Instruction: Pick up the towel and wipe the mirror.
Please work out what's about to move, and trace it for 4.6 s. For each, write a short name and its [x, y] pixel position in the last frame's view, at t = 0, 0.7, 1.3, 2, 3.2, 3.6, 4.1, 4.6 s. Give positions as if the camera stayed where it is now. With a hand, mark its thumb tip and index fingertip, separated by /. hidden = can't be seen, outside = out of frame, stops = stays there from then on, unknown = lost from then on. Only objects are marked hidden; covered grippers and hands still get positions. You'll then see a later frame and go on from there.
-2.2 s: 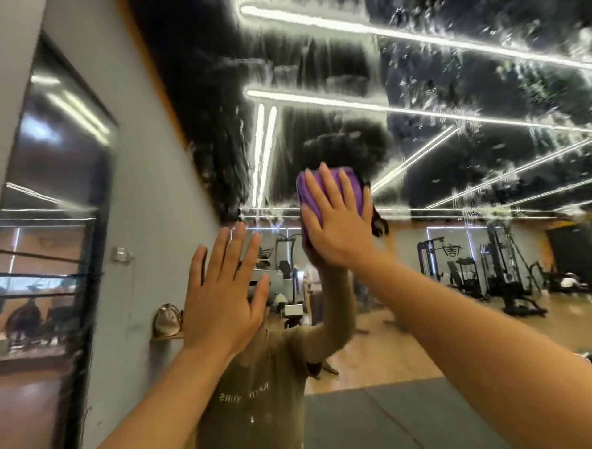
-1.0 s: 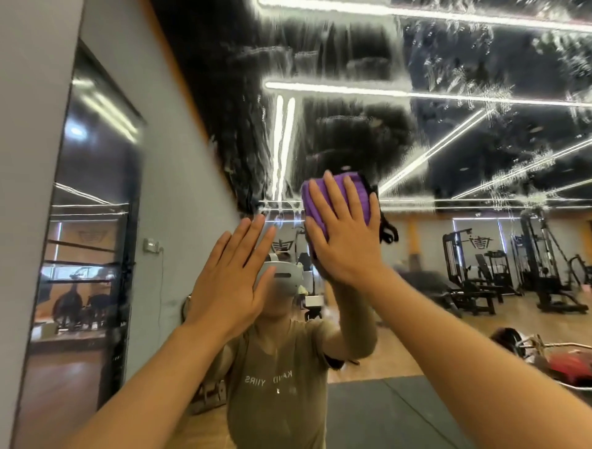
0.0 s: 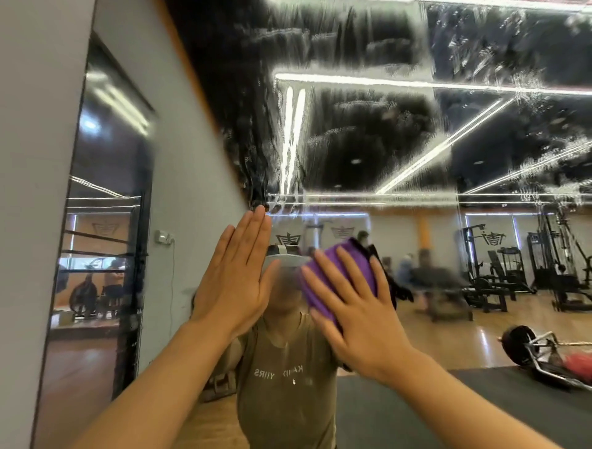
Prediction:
purple towel with black trim: [342, 278] [338, 150] [322, 218] [290, 283] [264, 298] [245, 163] [238, 119] [210, 221]
left hand: [277, 257]/[266, 212] [275, 256]/[263, 213] [237, 258]/[226, 213] [209, 266]/[196, 221] [190, 264]/[175, 216] [179, 268]/[172, 217] [164, 269]/[156, 224] [135, 276]/[123, 227]
right hand: [315, 308]/[308, 266] [307, 163]/[310, 131] [293, 241]/[292, 204] [263, 316]/[257, 269] [245, 336]/[229, 292] [219, 183]/[218, 150] [206, 129]/[213, 97] [187, 252]/[181, 219]

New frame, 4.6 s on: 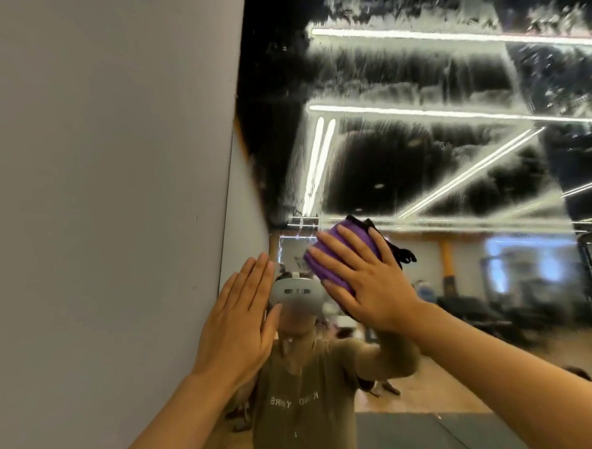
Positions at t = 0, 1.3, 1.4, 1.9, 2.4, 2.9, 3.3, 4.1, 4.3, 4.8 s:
purple towel with black trim: [344, 254] [328, 184] [320, 248] [315, 170] [297, 287] [275, 128] [245, 211] [267, 180] [270, 274] [272, 235]
left hand: [280, 303]/[268, 257] [261, 308]/[252, 263] [262, 306]/[252, 263] [249, 317]/[237, 275] [247, 321]/[235, 282] [239, 330]/[226, 285] [233, 345]/[224, 302] [228, 362]/[220, 310] [225, 359]/[218, 308] [224, 368]/[214, 310]
right hand: [326, 282]/[313, 250] [309, 206]/[303, 175] [308, 280]/[290, 247] [298, 183]/[290, 152] [286, 325]/[260, 295] [255, 137]/[249, 111] [232, 243]/[213, 219] [249, 203]/[242, 176] [255, 308]/[237, 278] [248, 260]/[243, 228]

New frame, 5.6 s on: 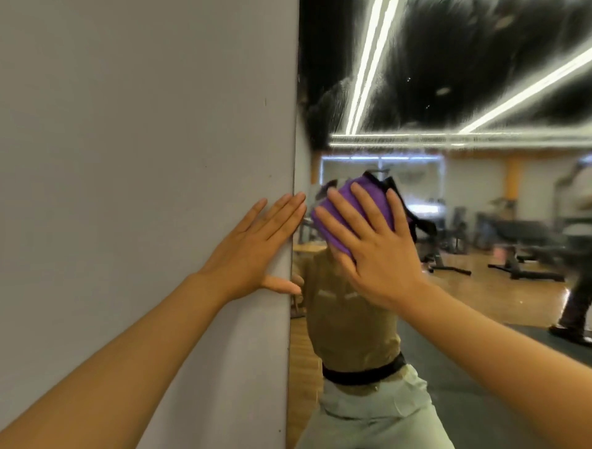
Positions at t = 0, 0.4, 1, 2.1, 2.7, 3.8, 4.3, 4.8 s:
purple towel with black trim: [355, 213] [343, 309] [327, 334] [395, 283] [408, 275] [428, 295] [424, 328] [498, 254]
left hand: [305, 287]/[301, 204] [302, 243]/[303, 198] [311, 248]/[302, 197] [338, 254]/[322, 211] [341, 256]/[321, 213] [361, 253]/[322, 213] [355, 257]/[321, 217] [350, 263]/[331, 223]
right hand: [334, 241]/[323, 203] [338, 335]/[309, 306] [324, 360]/[293, 331] [375, 309]/[364, 270] [386, 298]/[377, 258] [404, 322]/[390, 277] [404, 353]/[387, 322] [455, 268]/[461, 228]

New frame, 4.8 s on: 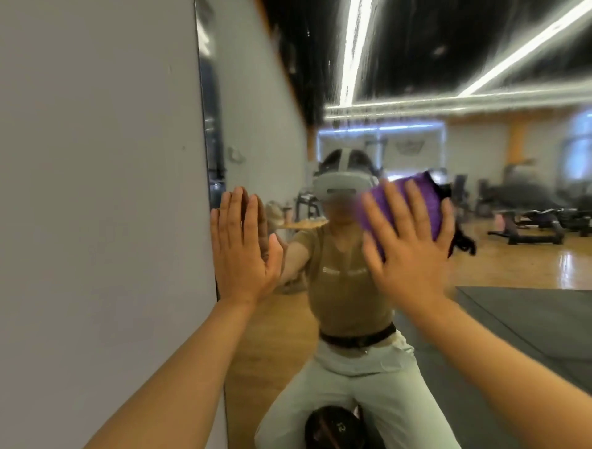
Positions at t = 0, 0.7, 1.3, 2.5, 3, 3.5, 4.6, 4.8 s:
purple towel with black trim: [403, 213] [426, 191] [455, 200] [449, 338] [483, 213] [501, 232] [590, 246] [580, 300]
left hand: [270, 231]/[247, 193] [265, 231]/[248, 194] [263, 230]/[244, 197] [308, 220]/[263, 195] [343, 206]/[288, 182] [358, 207]/[312, 181] [376, 203]/[329, 174] [378, 203]/[331, 174]
right hand: [367, 229]/[369, 190] [391, 212]/[389, 171] [425, 226]/[416, 186] [432, 367]/[418, 327] [451, 235]/[451, 194] [476, 255]/[465, 217] [548, 270]/[554, 225] [540, 323]/[540, 281]

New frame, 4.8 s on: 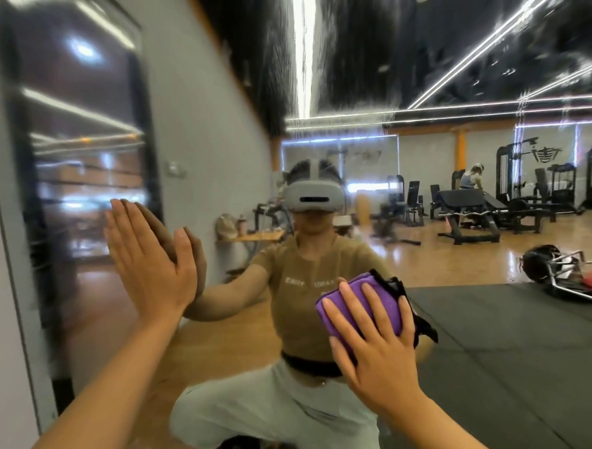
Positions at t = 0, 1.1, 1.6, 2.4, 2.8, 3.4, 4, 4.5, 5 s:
purple towel with black trim: [363, 310] [353, 158] [355, 268] [357, 306] [368, 234] [362, 232] [369, 368] [367, 424] [368, 307]
left hand: [174, 230]/[120, 203] [175, 230]/[121, 206] [176, 229]/[122, 204] [197, 260]/[169, 217] [202, 268]/[174, 226] [217, 304]/[195, 260] [220, 341]/[197, 299] stops
right hand: [334, 334]/[330, 295] [321, 177]/[326, 133] [324, 288]/[328, 247] [325, 325]/[326, 286] [338, 248]/[349, 207] [330, 249]/[337, 208] [337, 384]/[341, 343] [335, 437]/[340, 399] [339, 319]/[347, 282]

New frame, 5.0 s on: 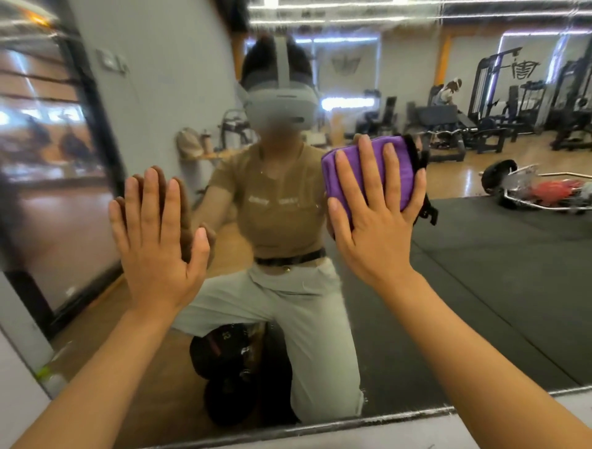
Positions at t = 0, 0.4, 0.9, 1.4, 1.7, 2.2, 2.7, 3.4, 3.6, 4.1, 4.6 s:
purple towel with black trim: [371, 176] [358, 308] [329, 224] [315, 177] [311, 244] [297, 167] [282, 304] [249, 297] [248, 306] [225, 254] [186, 137]
left hand: [196, 223]/[162, 178] [196, 223]/[164, 179] [193, 225]/[165, 178] [181, 225]/[162, 176] [181, 226]/[162, 178] [180, 227]/[161, 178] [179, 228]/[161, 180] [143, 248]/[119, 199] [138, 251]/[116, 199] [137, 253]/[112, 200] [126, 262]/[97, 206]
right hand: [337, 193]/[348, 149] [328, 325]/[328, 294] [298, 247]/[300, 206] [282, 200]/[283, 157] [280, 265]/[283, 225] [267, 195]/[262, 150] [272, 335]/[248, 310] [242, 327]/[210, 306] [251, 330]/[217, 316] [211, 288]/[186, 256] [168, 173]/[142, 127]

